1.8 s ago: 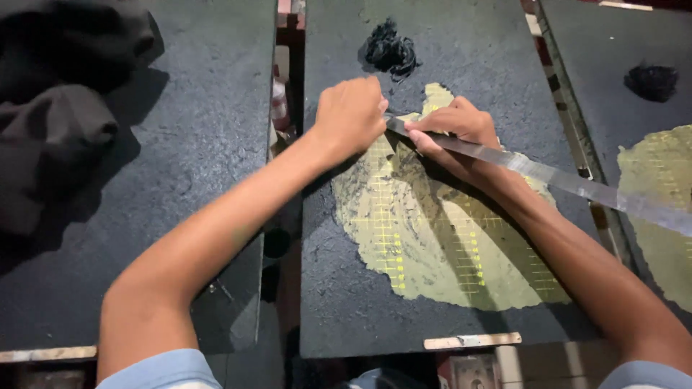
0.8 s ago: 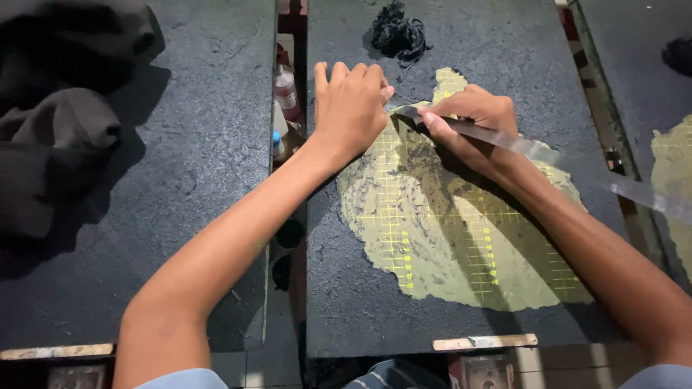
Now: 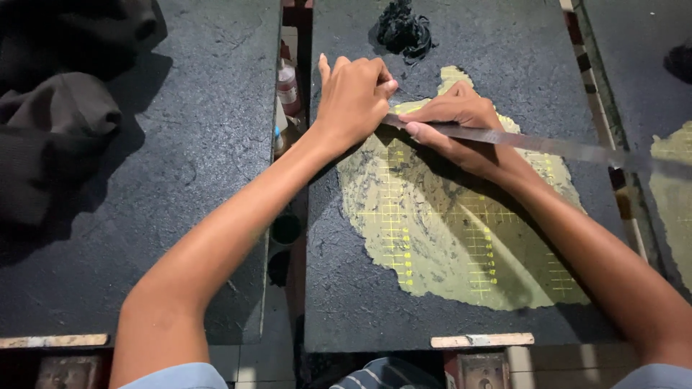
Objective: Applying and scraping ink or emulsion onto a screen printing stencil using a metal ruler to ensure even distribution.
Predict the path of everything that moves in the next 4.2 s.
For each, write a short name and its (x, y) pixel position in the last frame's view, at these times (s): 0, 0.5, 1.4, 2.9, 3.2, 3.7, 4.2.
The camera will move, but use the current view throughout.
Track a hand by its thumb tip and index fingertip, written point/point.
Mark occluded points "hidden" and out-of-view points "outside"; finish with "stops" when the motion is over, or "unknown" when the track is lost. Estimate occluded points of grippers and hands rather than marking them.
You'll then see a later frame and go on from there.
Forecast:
long metal ruler: (549, 146) (550, 134) (537, 145) (575, 130) (577, 129) (583, 49) (497, 62)
left hand: (392, 84)/(385, 94) (391, 84)/(385, 92) (389, 80)/(384, 90) (391, 73)/(384, 87) (394, 59)/(391, 94) (400, 108)/(394, 90) (397, 99)/(396, 82)
right hand: (408, 129)/(400, 123) (421, 113)/(426, 130) (411, 122)/(407, 119) (451, 109)/(448, 99) (448, 119)/(440, 113) (429, 98)/(443, 97) (408, 100)/(433, 98)

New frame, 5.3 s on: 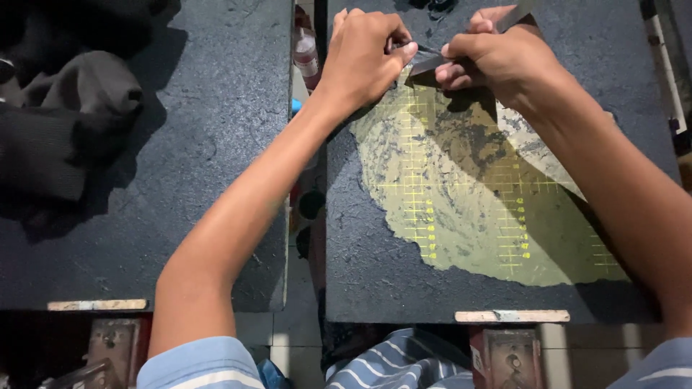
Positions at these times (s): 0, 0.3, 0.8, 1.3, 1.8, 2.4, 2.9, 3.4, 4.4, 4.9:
long metal ruler: (508, 19) (513, 21) (550, 36) (647, 55) (667, 88) outside (685, 85) outside outside outside
left hand: (415, 45)/(404, 49) (413, 46)/(404, 48) (416, 43)/(402, 50) (417, 16)/(412, 59) (434, 52)/(419, 34) (461, 71)/(446, 56) (448, 43)/(436, 39) (459, 33)/(458, 19) (454, 37)/(441, 38) (471, 8)/(443, 41)
right hand: (443, 46)/(474, 41) (437, 55)/(464, 50) (478, 49)/(485, 52) (512, 32)/(524, 31) (512, 21)/(524, 20) (543, 7)/(542, 17) (547, 11)/(542, 21) (558, 3)/(552, 18) (563, 8)/(551, 24) (569, 3)/(557, 19)

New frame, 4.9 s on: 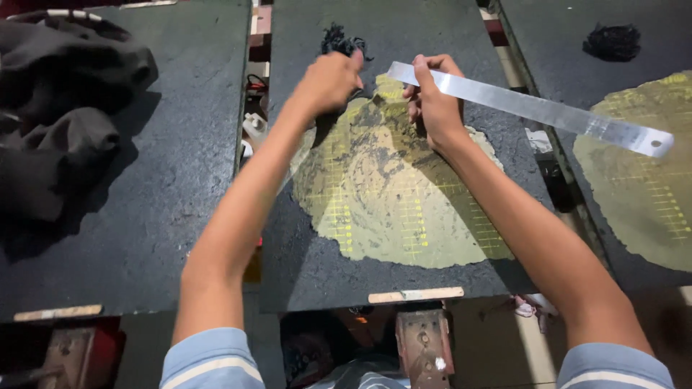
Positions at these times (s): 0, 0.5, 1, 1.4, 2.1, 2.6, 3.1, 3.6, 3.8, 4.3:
long metal ruler: (521, 105) (523, 106) (524, 110) (525, 108) (523, 107) (514, 83) (471, 136) (490, 123) (462, 88) (448, 84)
left hand: (367, 65)/(355, 88) (370, 97)/(361, 97) (373, 83)/(359, 83) (355, 60)/(352, 82) (354, 93)/(333, 99) (351, 73)/(345, 90) (344, 104)/(340, 97) (341, 95)/(334, 96) (339, 93)/(331, 96) (337, 89)/(336, 96)
right hand: (418, 56)/(417, 67) (416, 57)/(415, 68) (421, 59)/(419, 70) (425, 54)/(422, 67) (421, 57)/(418, 70) (383, 88)/(393, 86) (369, 95)/(368, 91) (369, 97)/(373, 103) (350, 98)/(356, 107) (334, 109)/(333, 109)

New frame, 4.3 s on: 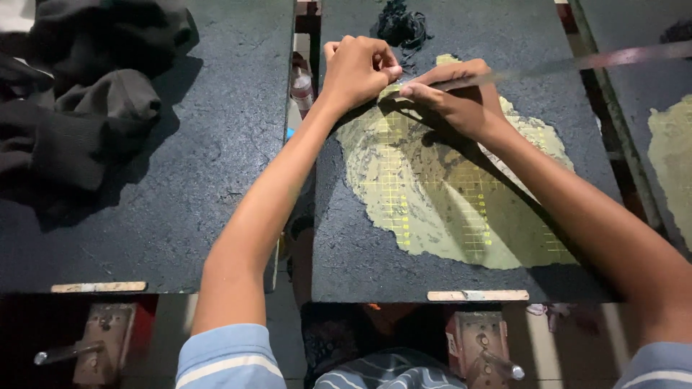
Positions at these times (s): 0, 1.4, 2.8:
long metal ruler: (546, 68) (455, 68) (570, 33)
left hand: (398, 67)/(395, 75) (398, 63)/(395, 69) (427, 62)/(424, 54)
right hand: (405, 88)/(403, 88) (401, 62)/(422, 93) (534, 16)/(498, 43)

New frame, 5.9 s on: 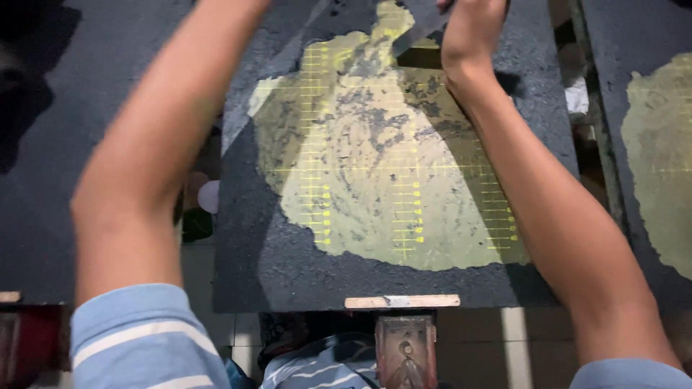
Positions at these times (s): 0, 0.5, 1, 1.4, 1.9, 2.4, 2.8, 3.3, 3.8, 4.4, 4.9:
long metal ruler: (432, 24) (443, 10) outside (451, 91) (416, 130) (419, 164) (422, 128) (397, 150) (386, 75) (417, 141) (388, 149)
right hand: outside outside/(440, 2) outside outside (300, 99)/(296, 89) (302, 80)/(285, 73) (290, 75)/(286, 70) (285, 49)/(300, 57) (287, 47)/(299, 50) (291, 55)/(310, 62) (291, 34)/(313, 50)

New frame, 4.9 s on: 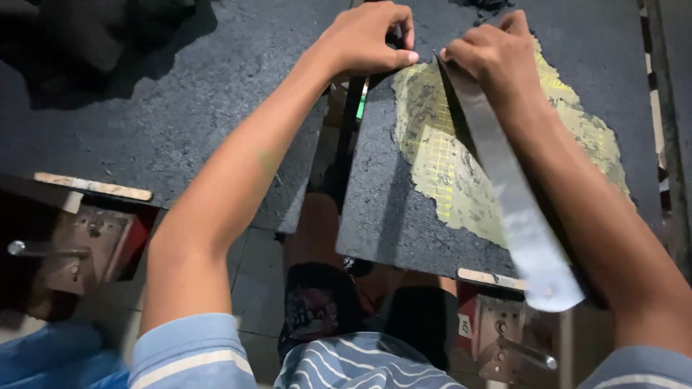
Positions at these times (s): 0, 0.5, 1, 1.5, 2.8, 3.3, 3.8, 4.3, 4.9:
long metal ruler: (500, 162) (503, 155) (506, 149) (506, 141) (488, 141) (575, 113) (580, 30) (524, 183) (482, 184)
right hand: (442, 39)/(459, 58) (458, 50)/(466, 57) (445, 42)/(456, 57) (444, 33)/(464, 49) (469, 40)/(460, 54) (464, 38)/(461, 44) (447, 55)/(456, 50) (442, 75)/(435, 76) (433, 55)/(443, 73)

